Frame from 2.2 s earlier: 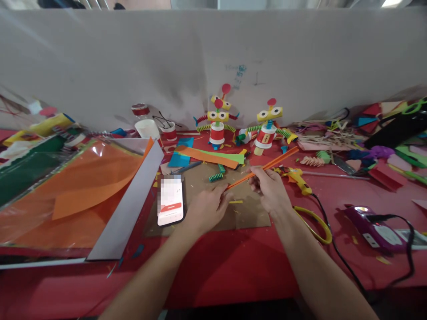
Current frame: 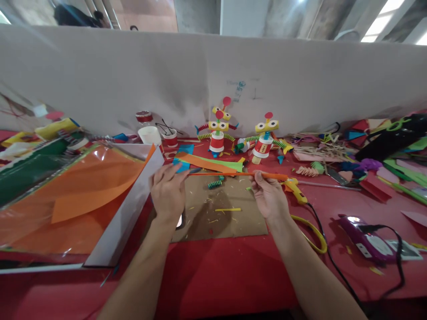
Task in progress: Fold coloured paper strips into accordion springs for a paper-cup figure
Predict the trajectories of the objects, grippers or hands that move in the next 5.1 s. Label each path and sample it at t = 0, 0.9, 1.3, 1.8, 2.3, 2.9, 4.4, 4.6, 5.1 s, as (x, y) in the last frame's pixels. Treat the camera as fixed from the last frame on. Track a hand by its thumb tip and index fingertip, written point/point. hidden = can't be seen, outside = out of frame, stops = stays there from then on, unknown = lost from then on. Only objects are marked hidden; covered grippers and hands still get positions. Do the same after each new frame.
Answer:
narrow orange paper strip: (237, 174) (193, 188) (197, 194) (211, 207) (213, 238) (213, 228) (192, 191) (194, 193) (195, 202)
thin yellow paper scrap: (228, 210) (228, 210) (228, 210) (228, 210) (228, 210) (228, 210) (225, 215) (238, 218) hidden
left hand: (185, 176)/(192, 170) (200, 183)/(205, 180) (217, 196)/(224, 185) (219, 199)/(216, 210) (233, 204)/(232, 208) (231, 204)/(229, 208) (202, 186)/(208, 179) (204, 188)/(210, 182) (210, 196)/(213, 195)
right hand: (256, 174)/(258, 173) (265, 167)/(258, 175) (232, 183)/(227, 194) (232, 184)/(236, 195) (243, 176)/(243, 187) (235, 182)/(237, 191) (232, 216)/(230, 217) (251, 221)/(246, 221) (293, 196)/(295, 193)

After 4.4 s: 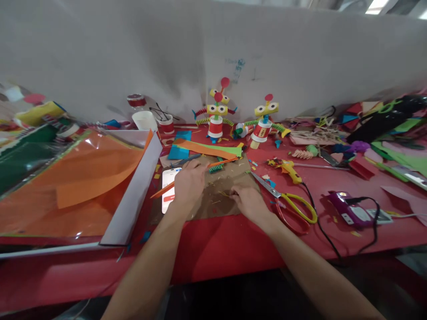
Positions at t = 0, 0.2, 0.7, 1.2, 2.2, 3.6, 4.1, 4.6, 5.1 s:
narrow orange paper strip: (195, 174) (197, 176) (197, 186) (197, 188) (195, 188) hidden hidden (197, 187) (198, 174)
yellow hot glue gun: (288, 169) (288, 169) (289, 169) (297, 165) (250, 176) (252, 174) (253, 173) (260, 171) (285, 167)
thin yellow paper scrap: (227, 196) (239, 198) hidden hidden hidden hidden hidden hidden hidden
left hand: (204, 170)/(209, 163) (207, 171)/(211, 166) (212, 179)/(214, 178) (213, 183)/(214, 182) (212, 183)/(213, 183) unknown
right hand: (233, 196)/(231, 197) (251, 200)/(247, 200) (289, 177)/(291, 174) (288, 175)/(289, 169) (250, 186)/(255, 187) (256, 184)/(257, 179) (255, 184)/(257, 178) (261, 179)/(262, 176) (275, 167)/(277, 162)

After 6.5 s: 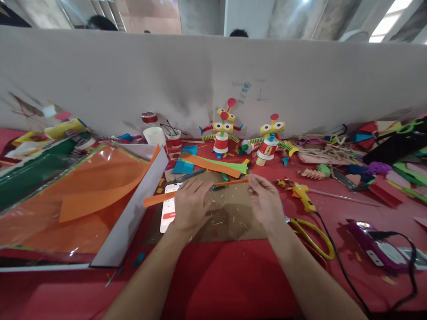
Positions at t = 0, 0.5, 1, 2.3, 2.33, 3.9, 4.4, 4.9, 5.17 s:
narrow orange paper strip: (197, 189) (202, 166) (207, 170) (223, 205) (223, 205) hidden (221, 209) stops
yellow hot glue gun: (301, 193) (301, 193) (301, 193) (301, 193) (301, 193) (251, 201) (266, 190) stops
left hand: (205, 189)/(214, 184) (204, 183)/(206, 176) (214, 185)/(216, 186) (214, 210)/(215, 207) (214, 210)/(215, 207) unknown
right hand: (251, 178)/(252, 176) (231, 192)/(227, 192) (219, 202)/(218, 208) (298, 195)/(303, 198) (299, 195)/(303, 197) (252, 211)/(256, 202) (265, 197)/(271, 189) stops

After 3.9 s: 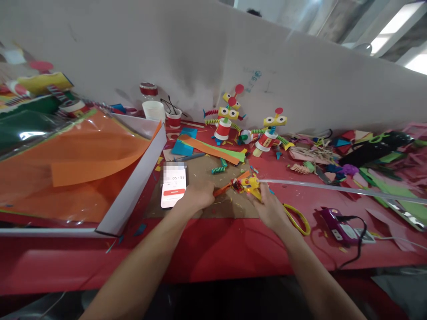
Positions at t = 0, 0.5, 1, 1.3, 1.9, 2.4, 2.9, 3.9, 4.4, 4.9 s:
narrow orange paper strip: hidden (221, 190) (221, 189) (222, 189) (220, 191) (219, 191) (220, 191) (242, 159) (244, 167) (242, 171)
yellow hot glue gun: (250, 184) (263, 176) (265, 174) (264, 174) (250, 182) (243, 188) (265, 177) (289, 180) stops
right hand: (249, 193)/(252, 186) (261, 182)/(266, 176) (263, 180)/(268, 174) (263, 180)/(267, 174) (247, 192)/(250, 184) (244, 194)/(247, 185) (263, 182)/(269, 176) (236, 177)/(234, 172) (245, 168)/(246, 168) (272, 158)/(275, 159)

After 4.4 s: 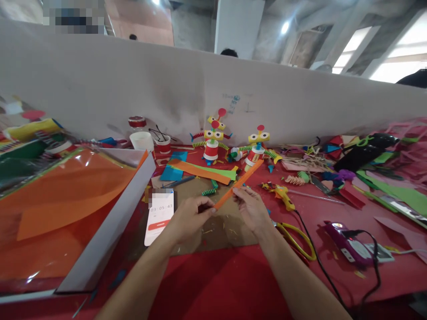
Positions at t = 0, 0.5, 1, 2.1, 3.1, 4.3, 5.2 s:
narrow orange paper strip: (232, 190) (230, 194) (233, 186) (227, 187) (236, 199) (246, 197) (187, 183)
left hand: (215, 208)/(217, 212) (210, 207)/(212, 212) (212, 205)/(217, 207) (206, 197)/(212, 190) (217, 197)/(218, 199) (224, 206)/(220, 189) (178, 179)/(174, 182)
right hand: (232, 191)/(234, 191) (260, 177)/(263, 178) (224, 202)/(223, 193) (226, 195)/(221, 197) (226, 200)/(228, 200) (228, 198)/(228, 193) (258, 177)/(254, 179)

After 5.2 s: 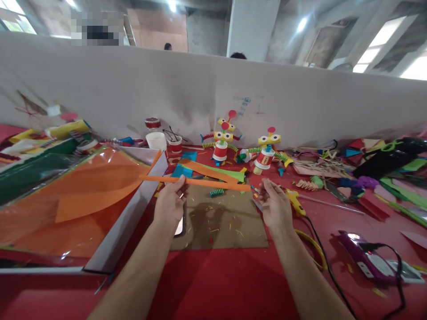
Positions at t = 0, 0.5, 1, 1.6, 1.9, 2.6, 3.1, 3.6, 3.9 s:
narrow orange paper strip: (195, 182) (204, 192) (210, 176) (202, 186) (202, 188) (220, 212) (223, 211) (205, 200) (222, 210)
wide orange paper strip: (211, 173) (211, 173) (211, 173) (211, 173) (211, 174) (202, 194) (202, 194) (214, 185) (189, 191)
left hand: (187, 178)/(183, 180) (184, 177)/(181, 178) (220, 200)/(218, 182) (212, 198)/(216, 193) (210, 194)/(214, 189) (215, 190)/(214, 175) (210, 187)/(210, 175) (183, 177)/(183, 169) (214, 196)/(212, 179)
right hand: (266, 180)/(261, 181) (238, 200)/(237, 201) (238, 196)/(237, 195) (237, 196)/(231, 192) (236, 188)/(233, 183) (233, 210)/(225, 209) (229, 208)/(224, 199) (251, 191)/(252, 189) (239, 197)/(238, 194)

